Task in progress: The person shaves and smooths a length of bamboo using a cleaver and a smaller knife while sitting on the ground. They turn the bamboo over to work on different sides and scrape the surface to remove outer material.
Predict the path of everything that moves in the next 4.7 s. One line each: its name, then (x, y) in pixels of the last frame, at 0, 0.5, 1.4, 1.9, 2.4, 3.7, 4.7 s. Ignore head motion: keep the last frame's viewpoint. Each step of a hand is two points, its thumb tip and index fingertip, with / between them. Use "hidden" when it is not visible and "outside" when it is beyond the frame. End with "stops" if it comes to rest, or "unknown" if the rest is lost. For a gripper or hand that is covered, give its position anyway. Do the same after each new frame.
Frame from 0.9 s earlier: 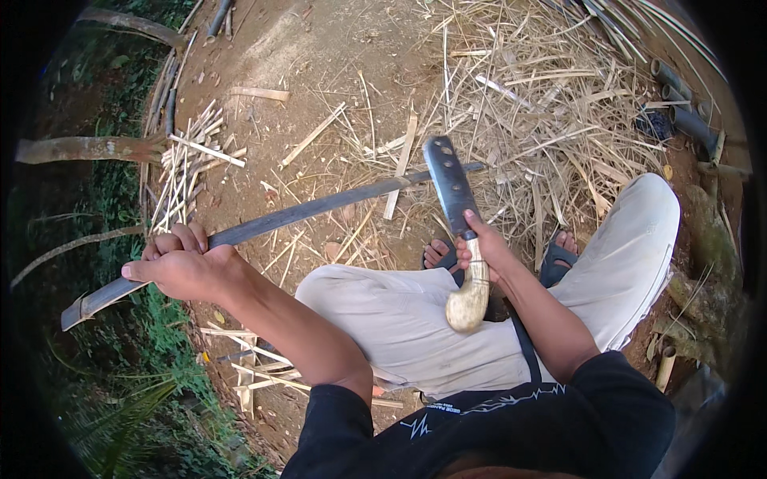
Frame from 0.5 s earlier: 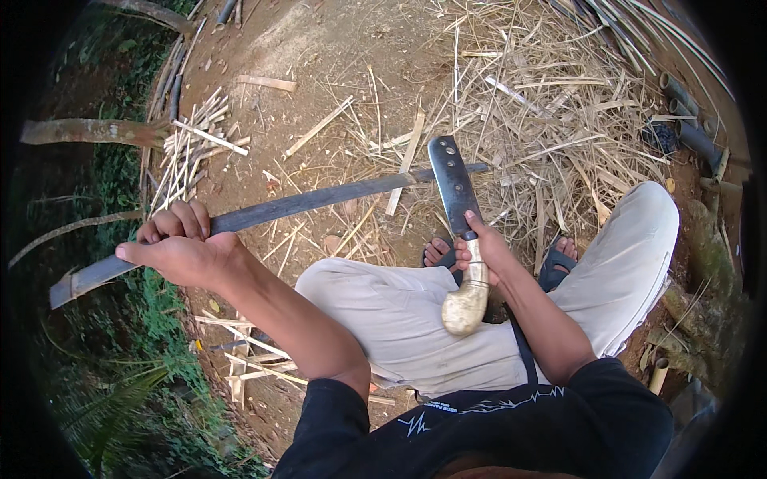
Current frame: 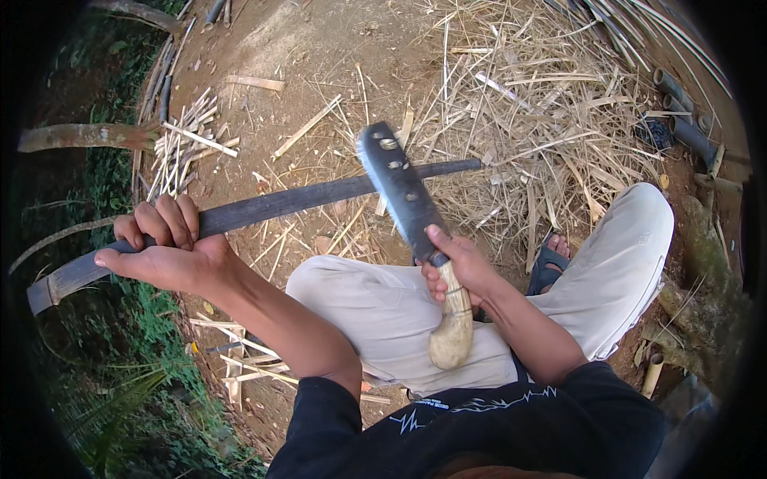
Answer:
long split bamboo strip: (270, 206) (273, 203) (291, 206) (293, 206) (288, 190) (289, 179) (209, 95)
cleaver with pale wooden handle: (419, 234) (408, 236) (463, 196) (469, 189) (487, 196) (470, 189) (495, 214)
left hand: (93, 265)/(137, 240) (89, 267)/(134, 244) (85, 285)/(134, 264) (88, 279)/(134, 256) (98, 268)/(134, 218) (84, 250)/(123, 219) unknown
right hand: (435, 225)/(427, 255) (428, 231)/(421, 258) (477, 228)/(475, 203) (488, 214)/(487, 199) (490, 220)/(491, 214) (486, 215)/(485, 193) (471, 239)/(474, 214)

